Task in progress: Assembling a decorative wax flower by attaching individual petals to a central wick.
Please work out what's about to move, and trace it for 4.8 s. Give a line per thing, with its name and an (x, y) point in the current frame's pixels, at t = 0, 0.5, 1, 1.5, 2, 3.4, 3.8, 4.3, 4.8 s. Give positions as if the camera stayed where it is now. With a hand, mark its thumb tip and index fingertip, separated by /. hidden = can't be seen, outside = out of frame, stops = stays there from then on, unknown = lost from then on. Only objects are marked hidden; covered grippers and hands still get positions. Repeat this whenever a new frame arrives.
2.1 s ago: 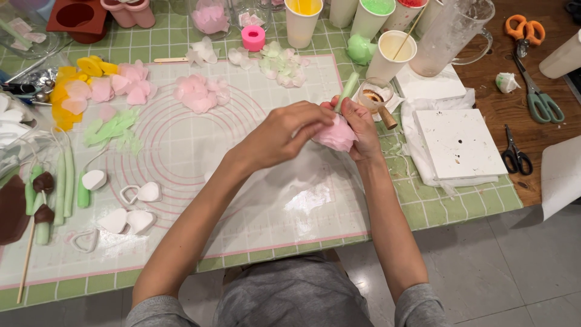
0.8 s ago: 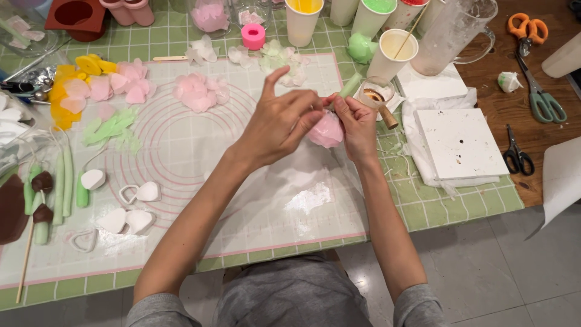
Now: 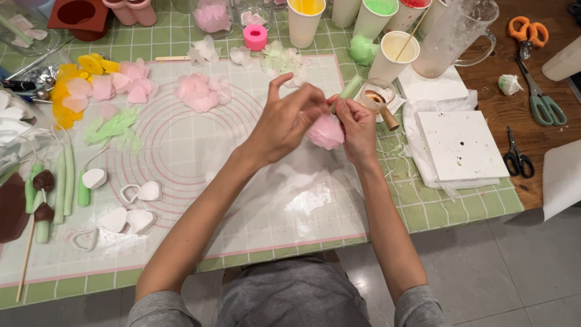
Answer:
pink wax flower with green stem: (327, 131) (330, 131) (337, 123) (320, 127) (316, 128) (299, 123) (301, 125) (301, 127) (319, 130)
thin pink wax petal: (75, 104) (75, 104) (75, 104) (75, 104) hidden hidden hidden hidden (334, 71)
left hand: (326, 118)/(321, 107) (314, 99)/(323, 93) (312, 92)/(325, 86) (160, 67)/(155, 58) (63, 100)/(58, 87) (376, 70)/(381, 70) (369, 82)/(375, 80) (380, 63)/(382, 66) (326, 68)/(324, 65)
right hand: (340, 100)/(328, 102) (338, 103)/(324, 102) (345, 102)/(329, 98) (336, 100)/(325, 101) (329, 107)/(322, 101) (325, 102)/(315, 102) (326, 104)/(315, 104) (326, 109)/(317, 105) (340, 102)/(327, 98)

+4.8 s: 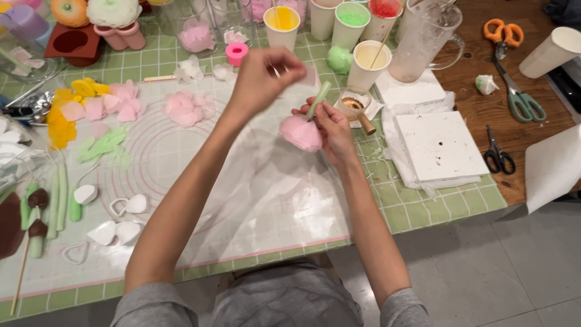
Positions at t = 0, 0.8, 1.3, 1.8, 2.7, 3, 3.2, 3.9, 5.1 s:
pink wax flower with green stem: (301, 133) (312, 134) (311, 135) (302, 128) (308, 131) (308, 131) (307, 129) hidden (317, 121)
thin pink wax petal: (308, 75) (301, 125) (297, 127) (295, 120) hidden hidden hidden hidden hidden
left hand: (301, 73)/(299, 70) (292, 130)/(304, 123) (302, 134)/(304, 122) (292, 106)/(298, 100) (306, 121)/(302, 113) (308, 120)/(304, 112) (305, 116)/(306, 113) (323, 131)/(318, 103) (272, 57)/(303, 76)
right hand: (320, 105)/(308, 102) (323, 104)/(312, 101) (323, 105)/(311, 101) (322, 104)/(313, 99) (319, 104)/(315, 97) (320, 103)/(316, 97) (319, 102)/(317, 96) (322, 101)/(321, 94) (324, 106)/(314, 103)

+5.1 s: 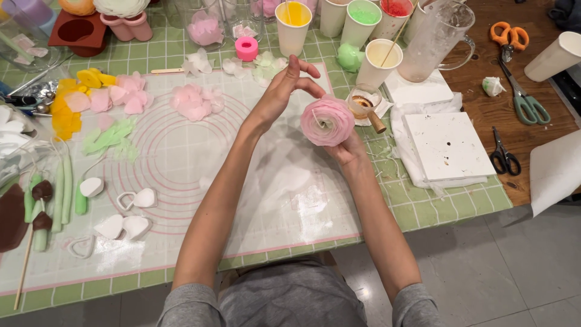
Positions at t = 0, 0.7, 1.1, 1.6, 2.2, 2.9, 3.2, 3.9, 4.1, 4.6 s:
pink wax flower with green stem: (327, 122) (328, 124) (319, 124) (324, 112) (316, 129) (303, 139) (314, 149) (305, 142) (303, 132) (316, 128)
thin pink wax petal: (77, 102) (77, 102) (77, 102) hidden hidden hidden hidden (373, 82) (357, 69) (319, 102)
left hand: (291, 56)/(318, 77) (319, 73)/(343, 82) (204, 60)/(197, 40) (55, 109)/(60, 101) (56, 101)/(52, 95) (353, 70)/(367, 55) (376, 80)/(388, 73) (361, 79)/(375, 72) (351, 58)/(362, 59) (319, 98)/(326, 97)
right hand: (334, 107)/(324, 103) (333, 107)/(323, 104) (325, 110)/(313, 107) (337, 109)/(330, 101) (331, 111)/(319, 109) (316, 116)/(313, 111) (312, 123)/(312, 117) (310, 117)/(304, 116) (321, 109)/(309, 109) (334, 105)/(325, 103)

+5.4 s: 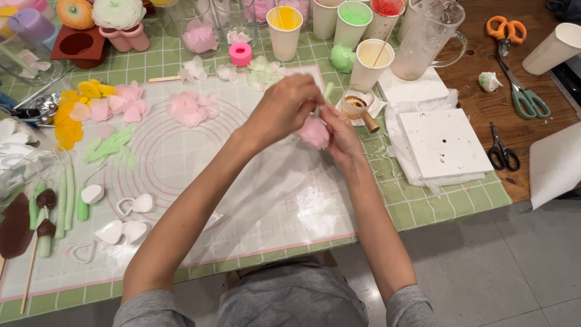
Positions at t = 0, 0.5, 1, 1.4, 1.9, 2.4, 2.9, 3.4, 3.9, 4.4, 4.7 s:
pink wax flower with green stem: (314, 132) (313, 145) (312, 138) (314, 137) (312, 139) (308, 139) (304, 140) (307, 141) (309, 135) (316, 135) (316, 135)
thin pink wax petal: (80, 112) (80, 112) (80, 112) (80, 112) (157, 89) (259, 59) (317, 76) (363, 89) (325, 82) (307, 124) (305, 126)
left hand: (313, 105)/(316, 104) (358, 96)/(367, 91) (183, 43)/(191, 34) (45, 118)/(47, 112) (64, 111)/(62, 111) (250, 58)/(250, 52) (360, 85)/(366, 82) (352, 77)/(357, 77) (317, 79)/(313, 76) (303, 126)/(304, 121) (298, 129)/(303, 123)
right hand: (324, 107)/(317, 104) (315, 119)/(309, 116) (324, 115)/(315, 112) (327, 110)/(319, 112) (326, 113)/(317, 114) (324, 115)/(313, 113) (312, 115)/(304, 111) (313, 119)/(307, 115) (324, 109)/(313, 104) stops

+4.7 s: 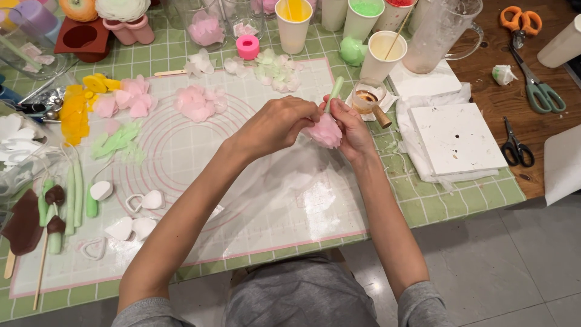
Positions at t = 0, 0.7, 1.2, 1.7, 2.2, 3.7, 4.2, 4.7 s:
left hand: (308, 125)/(313, 119) (310, 128)/(320, 119) (320, 129)/(320, 124) (322, 112)/(326, 107) (332, 97)/(333, 105) (327, 109)/(326, 111) (326, 97)/(333, 99) (323, 109)/(329, 108)
right hand: (336, 102)/(325, 98) (333, 103)/(323, 100) (334, 102)/(325, 100) (334, 104)/(324, 101) (331, 106)/(319, 106) (331, 111)/(323, 109) (340, 98)/(336, 95) (343, 97)/(341, 96)

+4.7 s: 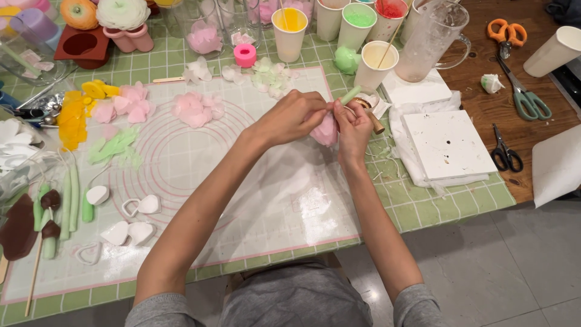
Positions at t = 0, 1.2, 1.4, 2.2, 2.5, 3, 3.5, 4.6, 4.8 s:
pink wax flower with green stem: (324, 129) (322, 128) (325, 129) (338, 116) (333, 117) (326, 125) (325, 119) (306, 133) (304, 141)
left hand: (321, 113)/(327, 112) (317, 103)/(322, 110) (325, 111)/(325, 112) (327, 93)/(332, 80) (329, 100)/(336, 89) (318, 100)/(328, 89) (75, 102)/(80, 94) (352, 67)/(356, 66) (359, 79)/(366, 75)
right hand: (340, 103)/(338, 101) (339, 103)/(339, 103) (340, 102)/(339, 103) (349, 104)/(337, 101) (344, 106)/(331, 101) (334, 109)/(322, 108) (336, 103)/(324, 103) (317, 114)/(307, 111) (308, 120)/(300, 120)

